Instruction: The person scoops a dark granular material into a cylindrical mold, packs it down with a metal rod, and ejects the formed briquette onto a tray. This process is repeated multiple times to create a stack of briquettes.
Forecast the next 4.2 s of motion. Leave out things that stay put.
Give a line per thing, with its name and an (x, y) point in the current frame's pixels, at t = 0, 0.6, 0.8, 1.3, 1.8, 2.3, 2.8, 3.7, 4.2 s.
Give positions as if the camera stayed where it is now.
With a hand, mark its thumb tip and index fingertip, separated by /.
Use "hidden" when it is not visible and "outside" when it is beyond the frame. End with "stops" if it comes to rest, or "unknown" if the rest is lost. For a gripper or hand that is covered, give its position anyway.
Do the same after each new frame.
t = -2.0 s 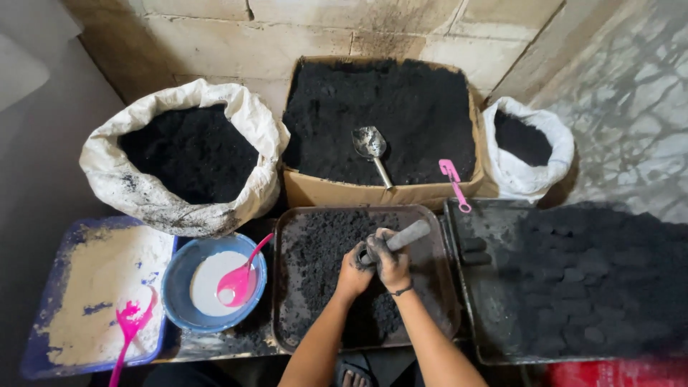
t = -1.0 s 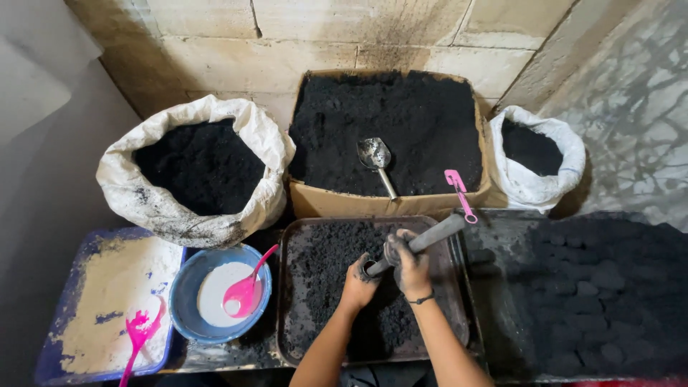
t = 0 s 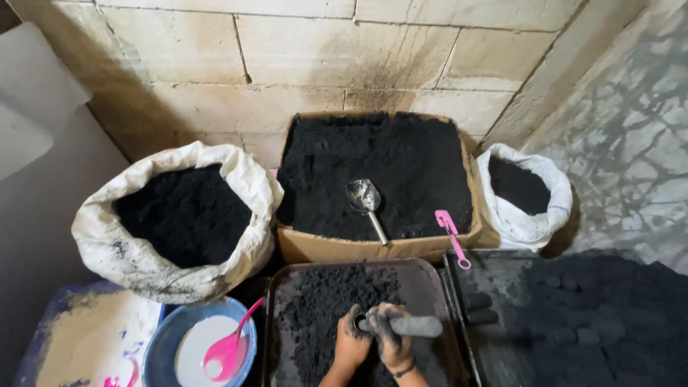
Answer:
long gray metal rod: (404, 326) (405, 313) (407, 326) (395, 322) (389, 323) (371, 347) (366, 332) (373, 327) (373, 311)
left hand: (369, 322)/(363, 325) (372, 326)/(368, 326) (370, 325)/(370, 320) (366, 320)/(369, 321) (370, 315)/(374, 311) (368, 325)/(371, 320) stops
right hand: (374, 316)/(381, 325) (380, 306)/(384, 309) (381, 318)/(388, 317) (371, 313)/(374, 324) (363, 315)/(376, 330) (344, 335)/(361, 359) (342, 323)/(364, 341) (344, 320)/(358, 344) (349, 300)/(358, 327)

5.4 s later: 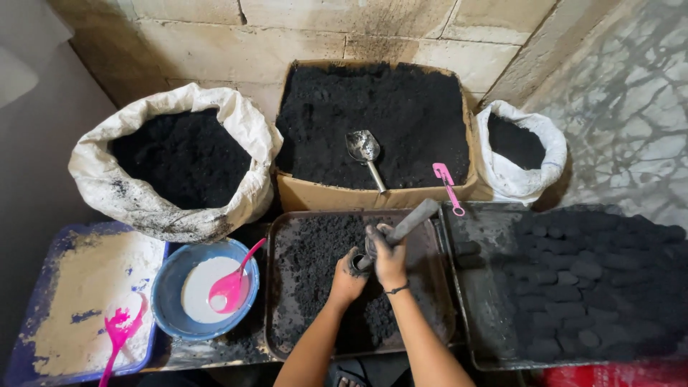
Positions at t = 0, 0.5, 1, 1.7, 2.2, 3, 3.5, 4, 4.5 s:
long gray metal rod: (399, 233) (401, 195) (400, 224) (376, 231) (372, 220) (370, 221) (393, 216) (389, 253) (392, 219)
right hand: (371, 224)/(377, 245) (366, 231)/(373, 253) (366, 231)/(372, 247) (346, 245)/(352, 268) (357, 241)/(360, 259) (348, 241)/(354, 266) (356, 243)/(361, 265) (353, 244)/(357, 267) (344, 247)/(351, 267)

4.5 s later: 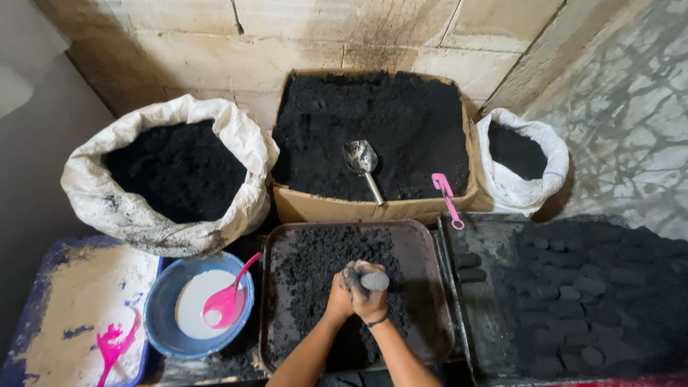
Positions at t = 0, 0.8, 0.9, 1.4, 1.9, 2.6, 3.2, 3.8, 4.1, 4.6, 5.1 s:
long gray metal rod: (370, 282) (470, 284) (461, 289) (428, 325) (429, 325) (429, 325) (429, 325) (438, 344) outside outside outside
steel tube mold: hidden (356, 277) (357, 275) (356, 280) (350, 294) (358, 275) (335, 253) (347, 251) (353, 251) (366, 254) (379, 268)
left hand: (368, 278)/(361, 269) (366, 281)/(359, 268) (368, 281)/(359, 269) (368, 291)/(356, 274) (362, 295)/(362, 276) (348, 259)/(364, 272) (330, 238)/(342, 246) (347, 237)/(351, 245) (349, 235)/(355, 245) (362, 240)/(371, 251) (382, 260)/(389, 271)
right hand: (338, 266)/(346, 287) (438, 249)/(444, 235) (433, 269)/(438, 249) (435, 312)/(416, 300) (408, 305)/(413, 284) (363, 303)/(376, 279) (383, 298)/(395, 283) (418, 309)/(423, 305) (411, 358)/(413, 369) (408, 368)/(410, 379) (410, 380)/(397, 373)

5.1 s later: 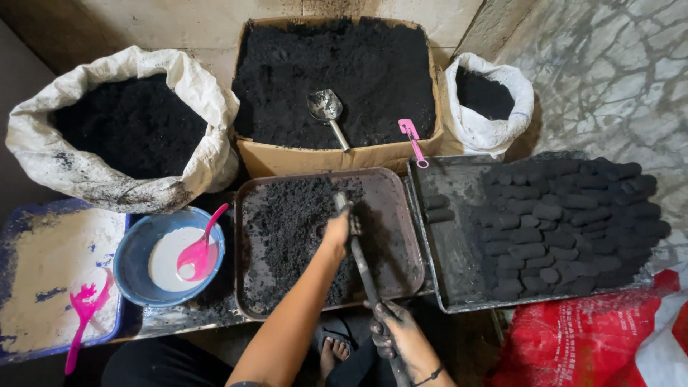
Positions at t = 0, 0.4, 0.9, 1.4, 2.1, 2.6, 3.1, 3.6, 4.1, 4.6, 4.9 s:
long gray metal rod: (373, 298) (386, 309) (394, 308) (392, 305) (295, 259) (270, 263) (267, 266) (269, 273) (269, 267) (257, 263) (257, 263)
steel tube mold: (347, 214) (375, 230) (384, 234) (378, 241) (273, 222) (258, 231) (257, 232) (256, 236) (256, 228) (246, 232) (246, 232)
black cylindrical briquette: hidden hidden (379, 208) (378, 209) (378, 209) (379, 209) (366, 221) (348, 210) (342, 215) (339, 220) (331, 225)
left hand: (349, 205)/(358, 217) (379, 221)/(384, 233) (385, 227)/(378, 238) (383, 231)/(386, 237) (276, 213)/(282, 224) (263, 222)/(270, 230) (264, 223)/(268, 231) (264, 225)/(266, 234) (270, 238)/(244, 228) (307, 223)/(306, 209) (336, 231)/(322, 218)
right hand: (375, 307)/(364, 304) (383, 298)/(378, 302) (386, 282)/(379, 284) (386, 291)/(380, 295) (353, 232)/(357, 226) (371, 213)/(386, 210) (371, 230)/(357, 210) (356, 221)/(347, 207) (354, 222)/(347, 207) (357, 223)/(346, 217) (353, 221)/(343, 217)

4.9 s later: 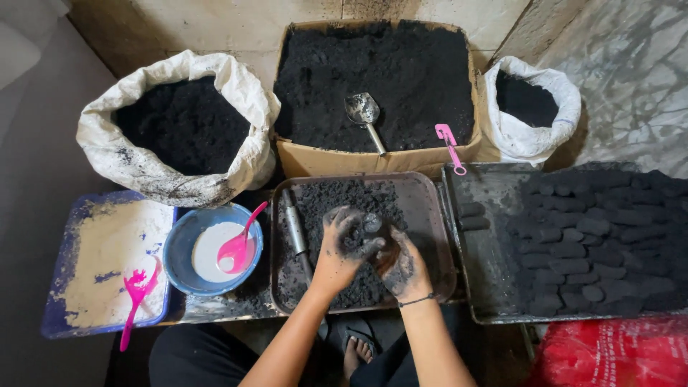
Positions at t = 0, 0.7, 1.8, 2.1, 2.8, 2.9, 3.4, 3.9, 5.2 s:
black cylindrical briquette: (374, 228) (368, 217) (366, 209) (369, 208) (367, 211) (365, 211) (361, 208) (360, 200) (374, 213)
left hand: (381, 235)/(366, 221) (369, 212)/(374, 214) (350, 198)/(351, 199) (335, 191)/(347, 196) (364, 202)/(353, 204) (363, 207)/(354, 203) (362, 203)/(348, 195) (366, 198)/(355, 194) (369, 214)/(362, 215)
right hand: (393, 225)/(383, 220) (380, 229)/(383, 216) (371, 220)/(377, 198) (372, 220)/(379, 197) (371, 222)/(376, 197) (369, 224)/(374, 198) (365, 215)/(366, 200) (370, 202)/(377, 186) (363, 232)/(371, 188)

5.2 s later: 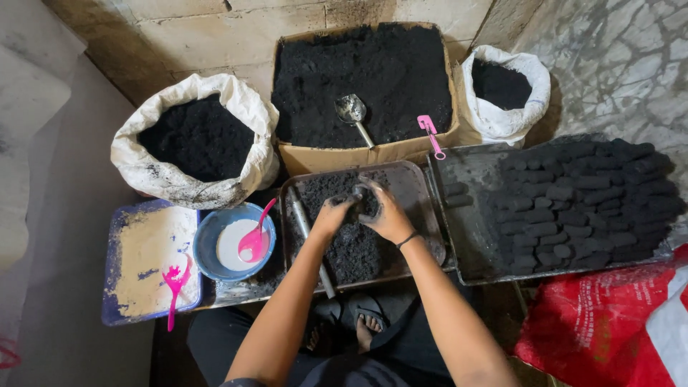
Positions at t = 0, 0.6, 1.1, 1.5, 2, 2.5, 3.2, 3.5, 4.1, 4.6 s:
long gray metal rod: (312, 243) (312, 243) (316, 239) (312, 242) (310, 242) (310, 245) (336, 242) (357, 236) (406, 222) (406, 205)
steel tube mold: (301, 219) (301, 219) (306, 212) (302, 216) (301, 218) (299, 220) (310, 194) (287, 168) (337, 181) (360, 197)
black cylindrical briquette: (364, 198) (379, 199) (466, 210) stops
left hand: (361, 199)/(357, 201) (388, 196)/(377, 193) (327, 211)/(318, 210) (306, 233)/(294, 226) (305, 235)/(295, 234) (307, 235)/(300, 236) (320, 203)/(309, 208) (300, 178)/(301, 177) (340, 195)/(339, 193) (363, 205)/(353, 185)
right hand: (357, 214)/(360, 178) (375, 213)/(385, 185) (452, 211)/(483, 205) (446, 213)/(476, 206) (424, 216)/(448, 210) (324, 271)/(326, 251) (338, 253)/(343, 254) (372, 268)/(375, 266) (405, 238)/(417, 239) (367, 197)/(372, 183)

